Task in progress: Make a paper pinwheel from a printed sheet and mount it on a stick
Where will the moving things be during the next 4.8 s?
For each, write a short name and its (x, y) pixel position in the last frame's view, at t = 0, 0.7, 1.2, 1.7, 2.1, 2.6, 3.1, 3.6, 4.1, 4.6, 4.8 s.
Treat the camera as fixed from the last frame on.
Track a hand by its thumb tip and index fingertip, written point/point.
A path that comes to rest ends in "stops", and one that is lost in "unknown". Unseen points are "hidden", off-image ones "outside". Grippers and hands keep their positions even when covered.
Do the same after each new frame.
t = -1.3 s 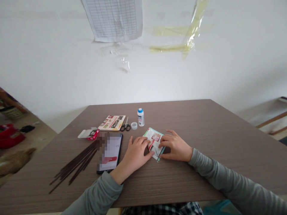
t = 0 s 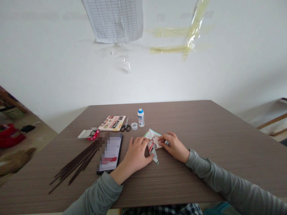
right hand: (158, 143)/(156, 142) (159, 142)/(156, 145) (157, 143)/(155, 144) (157, 147)/(155, 145) stops

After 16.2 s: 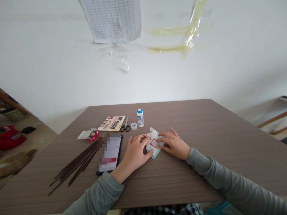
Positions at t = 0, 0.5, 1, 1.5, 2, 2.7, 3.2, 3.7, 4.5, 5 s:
printed paper pinwheel: (152, 143) (152, 144) (152, 143) (152, 144) (152, 144) (151, 143) (146, 143) (145, 143) (148, 142) (153, 143)
white glue bottle with blue top: (140, 118) (140, 118) (140, 118) (140, 118) (140, 118) (140, 118) (140, 118) (139, 118) (157, 119) (166, 123)
left hand: (149, 149)/(151, 140) (150, 150)/(152, 142) (150, 150)/(153, 142) (150, 150)/(151, 141) (149, 151)/(151, 141) (144, 153)/(149, 141) (138, 152)/(143, 141) (136, 153)/(142, 141) (141, 151)/(146, 140) (146, 152)/(151, 141)
right hand: (158, 146)/(154, 143) (156, 145)/(151, 141) (155, 145)/(151, 142) (156, 144)/(151, 141) (156, 144)/(151, 142) (156, 130)/(157, 132) (141, 121)/(143, 124) (136, 121)/(143, 117) (154, 122)/(155, 120) (165, 125)/(161, 125)

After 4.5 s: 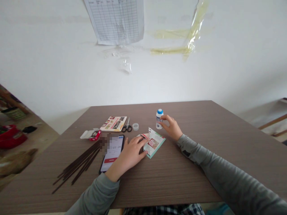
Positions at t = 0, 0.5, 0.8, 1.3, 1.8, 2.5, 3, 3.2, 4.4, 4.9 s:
printed paper pinwheel: (152, 142) (156, 143) (156, 143) (158, 143) (160, 143) stops
white glue bottle with blue top: (160, 119) (169, 124) (169, 124) (170, 123) (176, 123) (165, 131) (162, 132) (162, 132) (162, 132) (173, 125)
left hand: (144, 151)/(149, 141) (149, 152)/(154, 142) (151, 152)/(154, 142) (152, 152)/(156, 142) (153, 154)/(157, 142) (156, 155)/(158, 143) stops
right hand: (157, 122)/(158, 121) (168, 126)/(164, 125) (172, 127)/(163, 126) (174, 127)/(164, 121) (170, 125)/(168, 116) (159, 135)/(162, 138) (156, 137)/(162, 139) (157, 137)/(161, 138) (157, 138)/(160, 138) (164, 127)/(165, 128)

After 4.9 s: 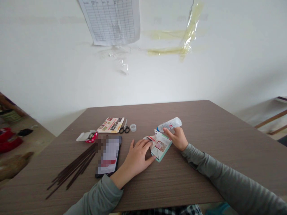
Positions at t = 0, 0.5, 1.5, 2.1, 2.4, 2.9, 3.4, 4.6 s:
printed paper pinwheel: (157, 145) (158, 144) (156, 144) (156, 145) (154, 145) (150, 145) stops
white glue bottle with blue top: (170, 125) (167, 126) (168, 122) (168, 123) (164, 121) (144, 117) (139, 119) (138, 119)
left hand: (152, 156)/(154, 145) (152, 156)/(154, 145) (150, 156)/(153, 145) (150, 156)/(153, 145) (148, 155)/(151, 146) (142, 154)/(145, 145) (141, 153)/(144, 145) (145, 152)/(148, 143)
right hand: (160, 127)/(161, 129) (167, 129)/(161, 119) (167, 126)/(163, 125) (165, 126)/(168, 123) (161, 125)/(162, 122) (141, 122)/(143, 119) (137, 124)/(137, 120) (155, 150)/(153, 150)

